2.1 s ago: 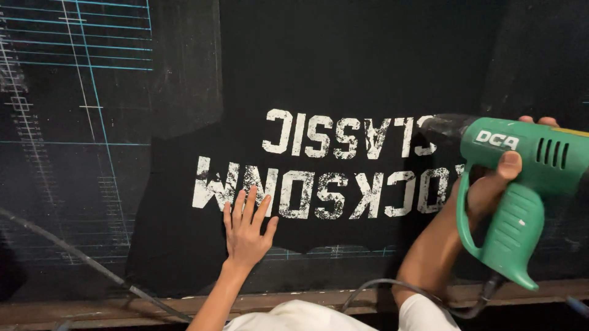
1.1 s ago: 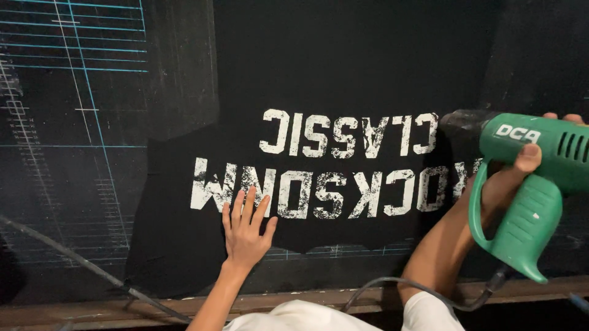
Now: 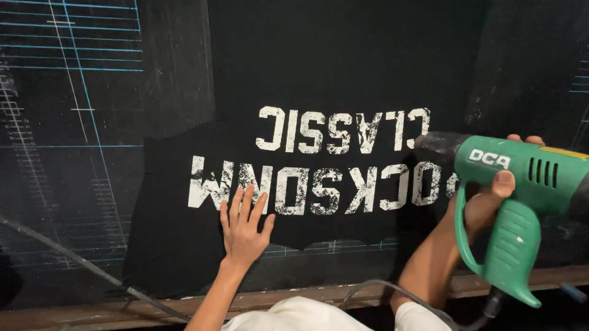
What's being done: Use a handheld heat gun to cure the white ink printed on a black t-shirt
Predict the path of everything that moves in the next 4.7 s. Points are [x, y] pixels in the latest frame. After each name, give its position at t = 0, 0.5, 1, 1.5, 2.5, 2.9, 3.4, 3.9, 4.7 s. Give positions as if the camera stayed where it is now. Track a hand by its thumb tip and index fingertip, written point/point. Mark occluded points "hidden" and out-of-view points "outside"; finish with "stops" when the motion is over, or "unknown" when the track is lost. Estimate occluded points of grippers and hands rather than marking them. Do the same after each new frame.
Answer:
green DCA heat gun: [519, 186] [530, 173] [530, 153] [533, 173] [499, 229] [437, 266] [418, 243] [380, 247] [371, 260]
left hand: [272, 212]/[265, 194] [272, 212]/[266, 194] [272, 212]/[265, 194] [271, 213]/[264, 195] [238, 226]/[228, 209] [222, 220]/[209, 204] [227, 221]/[214, 205] stops
right hand: [506, 175]/[540, 147] [515, 160]/[552, 139] [519, 142]/[556, 121] [520, 162]/[566, 143] [485, 221]/[514, 186] [425, 254]/[476, 230] [398, 221]/[446, 208] [359, 225]/[402, 200] [352, 244]/[406, 223]

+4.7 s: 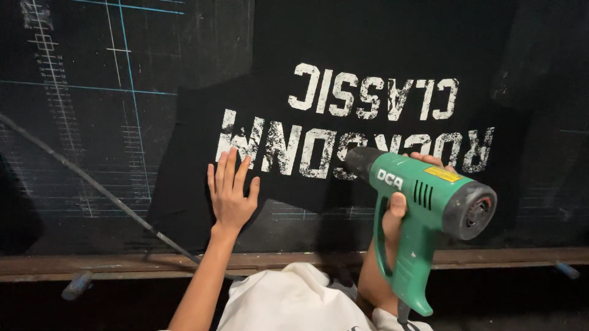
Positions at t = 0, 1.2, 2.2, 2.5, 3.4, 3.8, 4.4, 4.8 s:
green DCA heat gun: [414, 204] [418, 230] [434, 188] [436, 206] [405, 192] [384, 175] [383, 196] [378, 209]
left hand: [258, 174]/[249, 156] [258, 175]/[249, 157] [257, 175]/[254, 157] [256, 175]/[249, 157] [250, 180]/[245, 156] [248, 180]/[245, 157] stops
right hand: [395, 190]/[452, 169] [403, 219]/[455, 198] [425, 176]/[480, 157] [425, 194]/[474, 175] [385, 177]/[440, 158] [367, 161]/[420, 140] [363, 179]/[428, 165] [363, 187]/[418, 178]

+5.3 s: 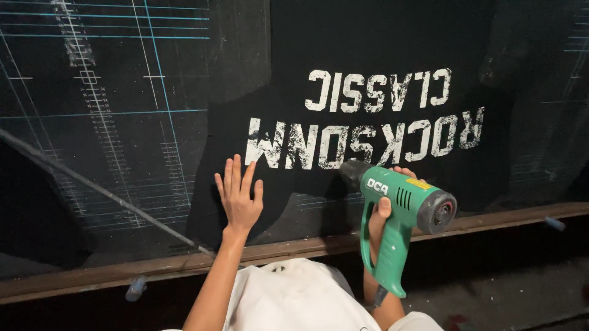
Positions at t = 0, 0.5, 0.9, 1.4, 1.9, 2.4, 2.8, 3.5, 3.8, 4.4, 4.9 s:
green DCA heat gun: [396, 206] [375, 211] [378, 202] [383, 193] [388, 180] [398, 182] [394, 202] [382, 191] [389, 177] [365, 184] [355, 204]
right hand: [382, 192]/[424, 179] [362, 198]/[405, 179] [363, 190]/[408, 171] [369, 179]/[412, 162] [373, 164]/[423, 145] [380, 165]/[426, 149] [379, 192]/[425, 176] [368, 181]/[411, 159] [372, 165]/[411, 140] [347, 174]/[395, 146] [338, 198]/[381, 168]

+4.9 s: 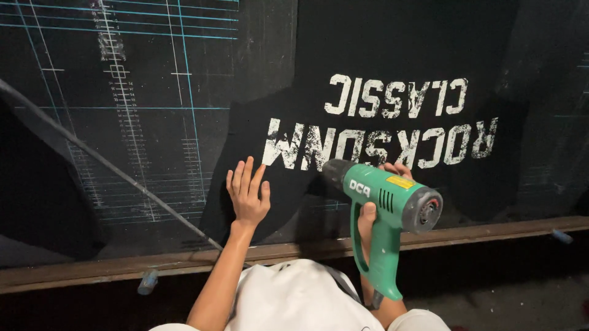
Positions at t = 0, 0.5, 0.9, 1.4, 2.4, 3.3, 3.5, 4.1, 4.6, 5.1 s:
green DCA heat gun: [379, 208] [373, 196] [368, 177] [361, 187] [358, 202] [381, 174] [387, 176] [378, 206] [376, 187] [362, 191]
left hand: [266, 180]/[265, 165] [265, 180]/[260, 165] [264, 181]/[255, 164] [265, 182]/[261, 166] [257, 171]/[251, 155] [260, 172]/[255, 157] [259, 172]/[254, 157] [259, 172]/[255, 158] [258, 173]/[254, 159] [255, 173]/[251, 160]
right hand: [363, 202]/[405, 174] [357, 189]/[401, 159] [349, 169]/[400, 140] [347, 178]/[393, 147] [342, 194]/[382, 161] [361, 165]/[411, 136] [367, 166]/[416, 139] [363, 197]/[405, 171] [362, 180]/[406, 150] [344, 189]/[390, 152]

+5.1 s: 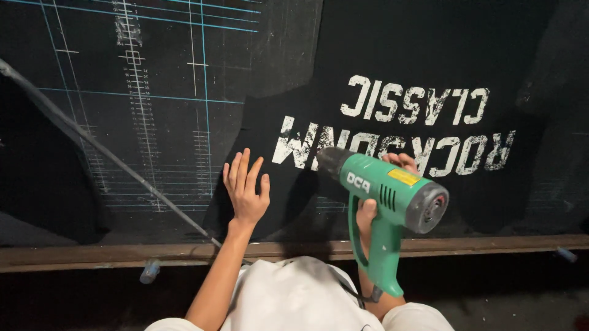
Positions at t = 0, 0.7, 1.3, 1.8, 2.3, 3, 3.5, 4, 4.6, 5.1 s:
green DCA heat gun: [380, 203] [365, 190] [349, 177] [328, 197] [333, 198] [351, 189] [354, 209] [374, 184] [344, 207] [367, 187]
left hand: [265, 173]/[262, 159] [263, 173]/[258, 158] [258, 174]/[251, 158] [255, 181]/[248, 162] [259, 176]/[247, 160] [265, 175]/[255, 159] [268, 173]/[261, 158] [267, 174]/[261, 159] [256, 178]/[251, 164] [260, 174]/[255, 158]
right hand: [362, 199]/[412, 165] [348, 183]/[397, 148] [330, 171]/[381, 132] [309, 192]/[351, 152] [314, 195]/[357, 155] [334, 180]/[379, 143] [340, 198]/[381, 162] [357, 175]/[412, 142] [325, 201]/[369, 162] [349, 189]/[401, 145]

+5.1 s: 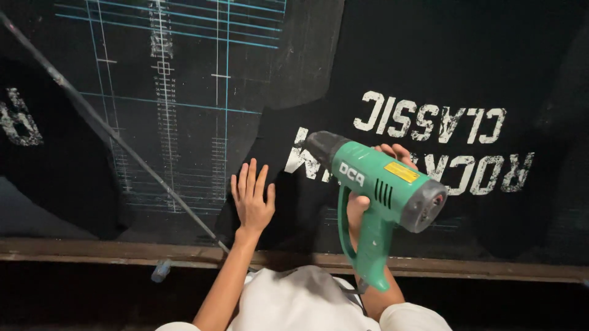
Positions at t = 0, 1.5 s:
green DCA heat gun: [373, 198] [362, 218]
right hand: [355, 199]/[408, 159] [353, 224]/[385, 175]

